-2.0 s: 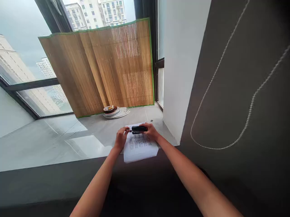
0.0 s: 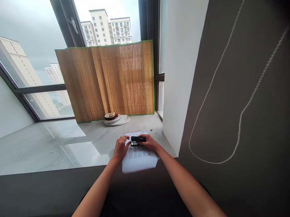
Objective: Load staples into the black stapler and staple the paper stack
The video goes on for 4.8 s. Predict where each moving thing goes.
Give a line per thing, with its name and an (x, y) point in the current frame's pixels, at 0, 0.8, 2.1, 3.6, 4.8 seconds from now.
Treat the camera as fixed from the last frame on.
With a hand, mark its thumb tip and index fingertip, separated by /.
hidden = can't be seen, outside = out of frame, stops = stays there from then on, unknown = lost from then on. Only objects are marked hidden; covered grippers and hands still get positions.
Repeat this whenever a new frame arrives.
black stapler: (138, 140) (144, 142) (144, 142) (134, 139) (134, 137)
stack of printed paper: (139, 155) (139, 155) (139, 155) (137, 150) (136, 150)
left hand: (129, 142)/(130, 139) (99, 148)/(100, 146) (116, 148)/(119, 143) (131, 146)/(127, 139) (130, 146)/(124, 137)
right hand: (138, 144)/(137, 140) (148, 135)/(145, 134) (138, 136)/(134, 136) (141, 139)/(141, 137) (141, 141)/(141, 137)

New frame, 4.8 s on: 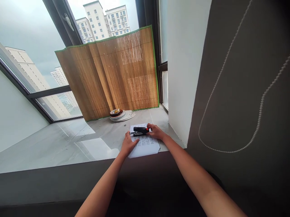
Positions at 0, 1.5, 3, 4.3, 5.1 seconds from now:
black stapler: (140, 131) (140, 128) (143, 125) (143, 132) (143, 132)
left hand: (137, 139)/(130, 131) (128, 127)/(127, 129) (129, 117)/(129, 116) (130, 121)/(130, 120) (130, 122)/(132, 121)
right hand: (147, 134)/(147, 130) (142, 129)/(139, 127) (140, 125)/(141, 124) (151, 116)/(150, 116) (147, 117)/(146, 118)

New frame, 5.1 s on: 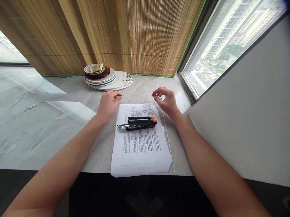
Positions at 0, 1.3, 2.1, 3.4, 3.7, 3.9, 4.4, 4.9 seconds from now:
black stapler: (141, 123) (144, 102) stops
left hand: (121, 97)/(123, 97) (134, 102)/(136, 99) (134, 100)/(134, 98) (134, 101)/(133, 99) (135, 105)/(134, 100) stops
right hand: (155, 96)/(152, 98) (144, 105)/(143, 99) stops

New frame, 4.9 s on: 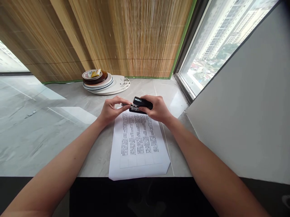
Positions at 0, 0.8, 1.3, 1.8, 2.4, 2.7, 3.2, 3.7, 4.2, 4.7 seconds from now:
black stapler: (141, 105) (143, 106) (142, 106) (145, 105) (140, 112) (138, 109) (132, 118) (129, 119) (161, 104) (153, 108)
stack of printed paper: (138, 142) (138, 142) (138, 142) (138, 142) (138, 142) (138, 142) (138, 142) (138, 142) (132, 141) (131, 149)
left hand: (130, 107)/(131, 104) (128, 103)/(128, 101) (131, 108)/(131, 106) (130, 107)/(131, 106) (133, 114)/(132, 108) (126, 102)/(125, 101) (108, 91)/(113, 94) (128, 105)/(132, 104) (133, 116)/(141, 111) (133, 121)/(148, 115)
right hand: (140, 108)/(139, 103) (140, 108)/(139, 102) (140, 108)/(139, 103) (144, 107)/(142, 102) (137, 116)/(135, 110) (135, 113)/(133, 105) (132, 123)/(134, 119) (127, 123)/(125, 117) (159, 106)/(156, 99) (150, 111)/(145, 103)

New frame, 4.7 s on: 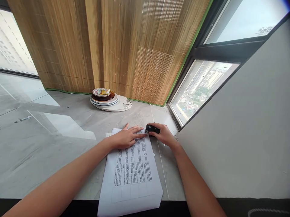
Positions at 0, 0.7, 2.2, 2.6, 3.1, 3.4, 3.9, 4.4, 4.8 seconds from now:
black stapler: (153, 130) (147, 130) (150, 128) (156, 125) (147, 142) (140, 140) stops
stack of printed paper: (131, 168) (130, 169) (130, 169) (130, 169) (130, 169) (130, 169) (100, 172) (142, 166) (139, 160)
left hand: (134, 139)/(148, 136) (134, 141)/(148, 138) (133, 140)/(147, 137) (131, 123)/(136, 123) (118, 114)/(122, 116) (114, 114)/(117, 114) (89, 106)/(88, 109) (130, 126)/(131, 128) (117, 118)/(120, 118)
right hand: (150, 132)/(147, 124) (148, 129)/(142, 125) (150, 131)/(147, 124) (152, 125)/(155, 125) (147, 134)/(148, 135) (145, 128)/(149, 122) (108, 126)/(109, 118) (142, 128)/(138, 122) (143, 128)/(137, 124)

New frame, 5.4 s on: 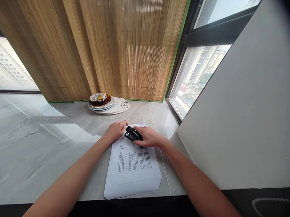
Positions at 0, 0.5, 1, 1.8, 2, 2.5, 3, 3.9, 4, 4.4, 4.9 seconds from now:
black stapler: (134, 136) (134, 134) (133, 135) (132, 134) (138, 124) (133, 124) (134, 139) stops
left hand: (124, 127)/(128, 126) (125, 128)/(128, 127) (123, 124)/(126, 125) (123, 121)/(125, 122) (117, 116)/(119, 118) (120, 116)/(122, 123) (119, 120)/(120, 118) (130, 125)/(132, 113) (129, 123)/(133, 113) (114, 119)/(118, 116) (109, 122)/(113, 121)
right hand: (135, 142)/(134, 135) (137, 132)/(132, 128) (141, 133)/(136, 131) (134, 139)/(131, 132) (137, 128)/(137, 121) (138, 129)/(130, 130) (135, 142)/(133, 135) (131, 136)/(125, 131) (132, 134)/(125, 128) (151, 117)/(149, 113) (153, 123)/(150, 120)

